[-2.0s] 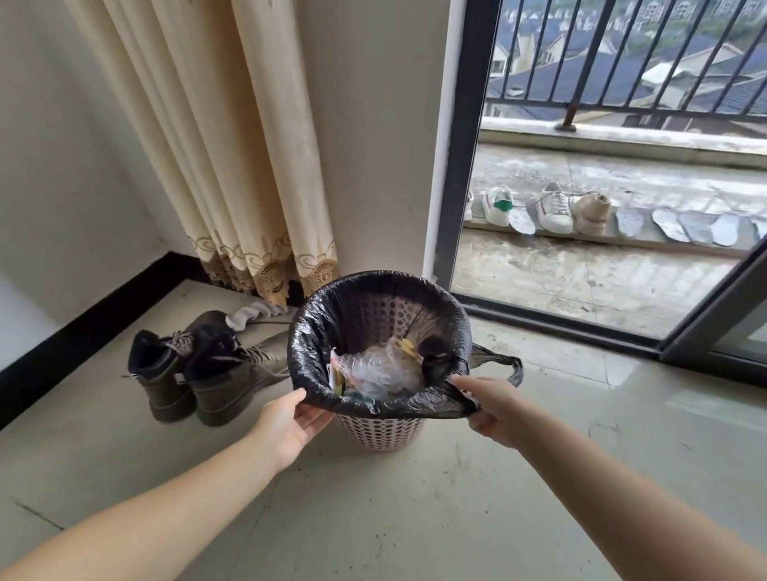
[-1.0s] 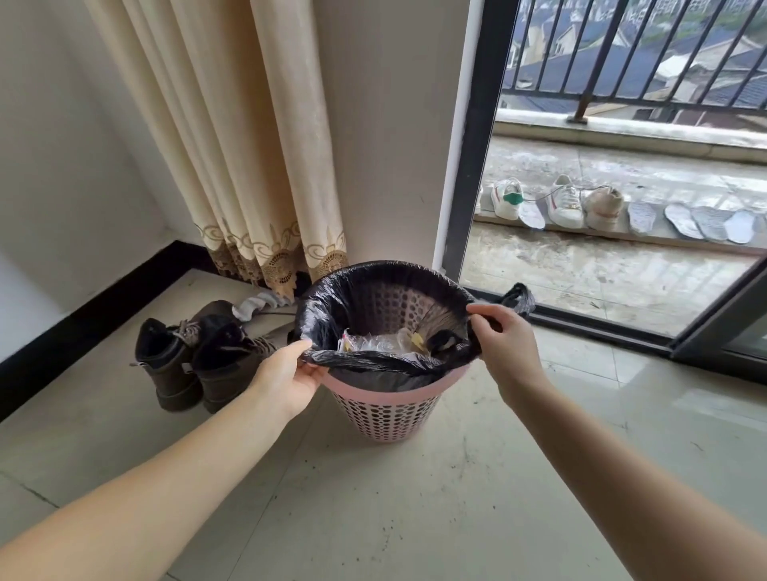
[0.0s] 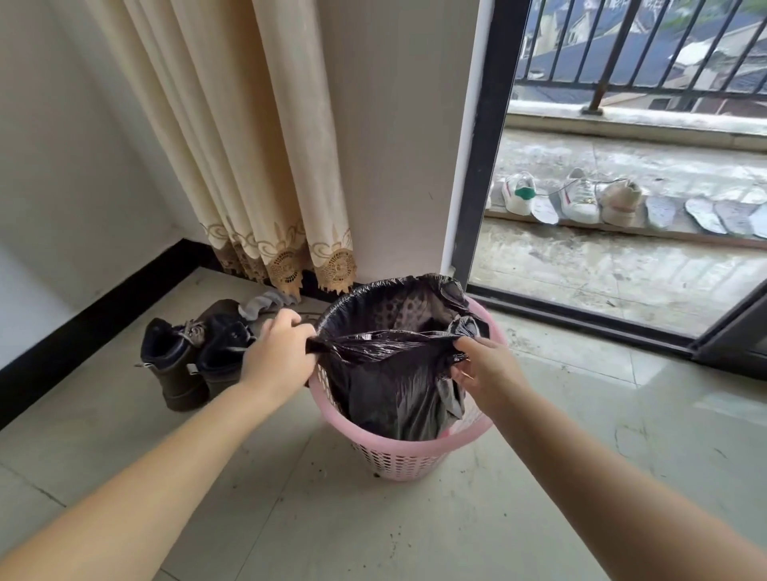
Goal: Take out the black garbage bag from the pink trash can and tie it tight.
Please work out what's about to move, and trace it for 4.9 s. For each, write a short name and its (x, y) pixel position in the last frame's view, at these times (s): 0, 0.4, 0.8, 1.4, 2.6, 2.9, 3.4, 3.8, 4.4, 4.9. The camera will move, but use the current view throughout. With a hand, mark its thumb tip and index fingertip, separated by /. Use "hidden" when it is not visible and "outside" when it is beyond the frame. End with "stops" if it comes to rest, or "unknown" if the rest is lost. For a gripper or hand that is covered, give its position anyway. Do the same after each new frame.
black garbage bag: (393, 363) (406, 372) (394, 404) (403, 435) (404, 407) (427, 292) (517, 402) (488, 475) (482, 451) (482, 460)
pink perforated trash can: (405, 393) (405, 393) (405, 393) (405, 393) (421, 413) (391, 368) (365, 319) stops
left hand: (308, 344)/(315, 333) (377, 367)/(412, 352) (339, 374)/(371, 326) (392, 345)/(407, 350) (328, 424)/(338, 414) (334, 387)/(335, 389) (355, 334)/(345, 342) (415, 353)/(416, 359) (405, 292)/(422, 285) (404, 273)/(408, 272)
right hand: (451, 347)/(446, 339) (376, 395)/(364, 347) (414, 372)/(395, 366) (374, 407)/(369, 364) (413, 332)/(403, 342) (471, 238)/(468, 243) (523, 315)/(517, 330) (466, 395)/(462, 396) (487, 348)/(492, 344) (531, 267)/(514, 254)

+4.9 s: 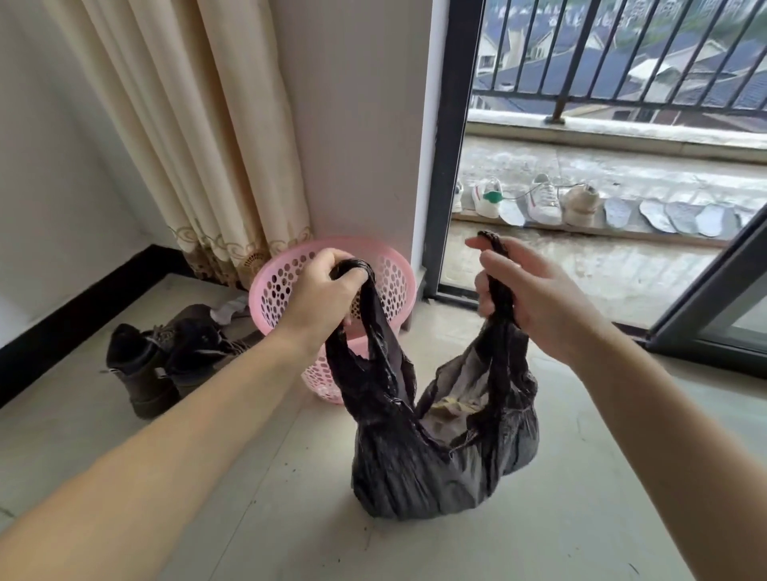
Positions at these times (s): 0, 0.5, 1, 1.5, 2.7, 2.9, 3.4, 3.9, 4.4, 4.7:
black garbage bag: (437, 437) (432, 466) (435, 465) (437, 478) (431, 477) (428, 478) (424, 470) (444, 453) (438, 461) (442, 461)
left hand: (364, 267)/(367, 265) (437, 308)/(480, 273) (416, 310)/(412, 315) (454, 417)/(467, 400) (311, 419)/(301, 425) (289, 438)/(278, 442) (351, 353)/(371, 352) (402, 368)/(388, 372) (492, 393)/(485, 356) (484, 364)/(476, 372)
right hand: (476, 256)/(463, 245) (392, 356)/(393, 332) (436, 297)/(422, 330) (422, 323)/(403, 361) (542, 416)/(537, 420) (576, 449)/(566, 453) (497, 335)/(496, 366) (510, 328)/(500, 361) (470, 334)/(460, 341) (478, 332)/(469, 345)

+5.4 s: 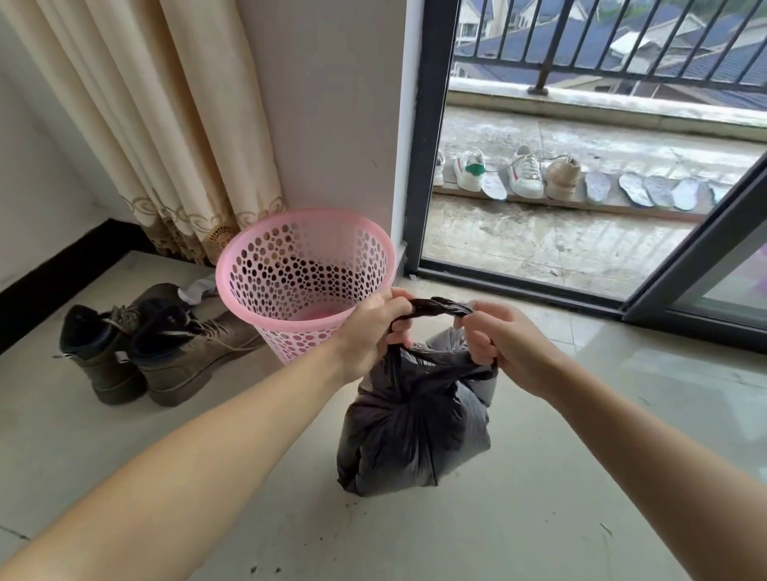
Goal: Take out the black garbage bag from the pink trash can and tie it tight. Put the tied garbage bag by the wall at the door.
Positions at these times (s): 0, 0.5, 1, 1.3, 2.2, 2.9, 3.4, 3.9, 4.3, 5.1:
black garbage bag: (413, 422) (409, 435) (482, 339) hidden hidden hidden hidden hidden hidden hidden
left hand: (413, 305)/(417, 303) (424, 389)/(402, 393) (490, 283)/(457, 308) outside unknown
right hand: (461, 327)/(463, 335) (435, 388)/(442, 388) (521, 284)/(528, 296) outside unknown

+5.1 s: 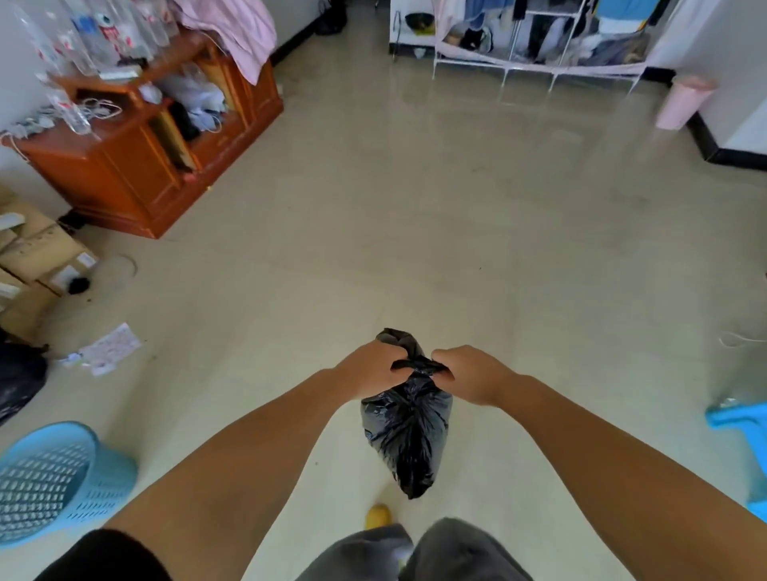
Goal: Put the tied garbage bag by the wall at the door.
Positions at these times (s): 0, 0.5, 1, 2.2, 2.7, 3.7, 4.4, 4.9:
black garbage bag: (407, 422) (401, 224) (392, 125) (374, 10) outside outside outside outside
left hand: (411, 366)/(396, 373) (400, 198)/(391, 199) (389, 110)/(382, 109) (373, 4)/(370, 1) outside outside outside outside
right hand: (438, 372)/(452, 376) (417, 201)/(426, 199) (403, 113)/(406, 105) (381, 4)/outside outside outside outside outside

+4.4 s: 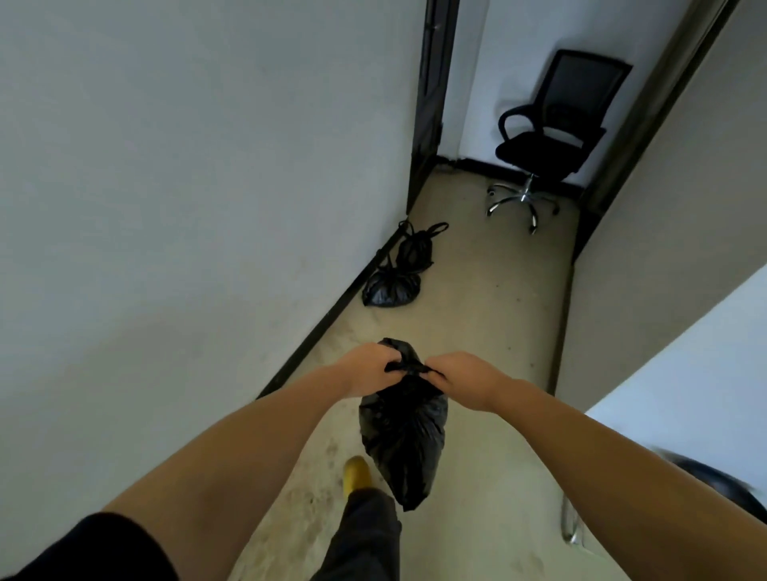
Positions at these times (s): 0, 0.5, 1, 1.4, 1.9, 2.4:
black garbage bag: (404, 425) (387, 275) (385, 230) (373, 247) (356, 290) (354, 298)
left hand: (400, 371)/(389, 376) (387, 250)/(380, 257) (372, 221)/(373, 225) (349, 240)/(354, 243) (323, 252)/(321, 252) (325, 253)/(322, 254)
right hand: (423, 369)/(436, 380) (400, 245)/(408, 255) (375, 211)/(382, 208) (359, 241)/(366, 240) (362, 287)/(369, 288) (366, 296)/(365, 293)

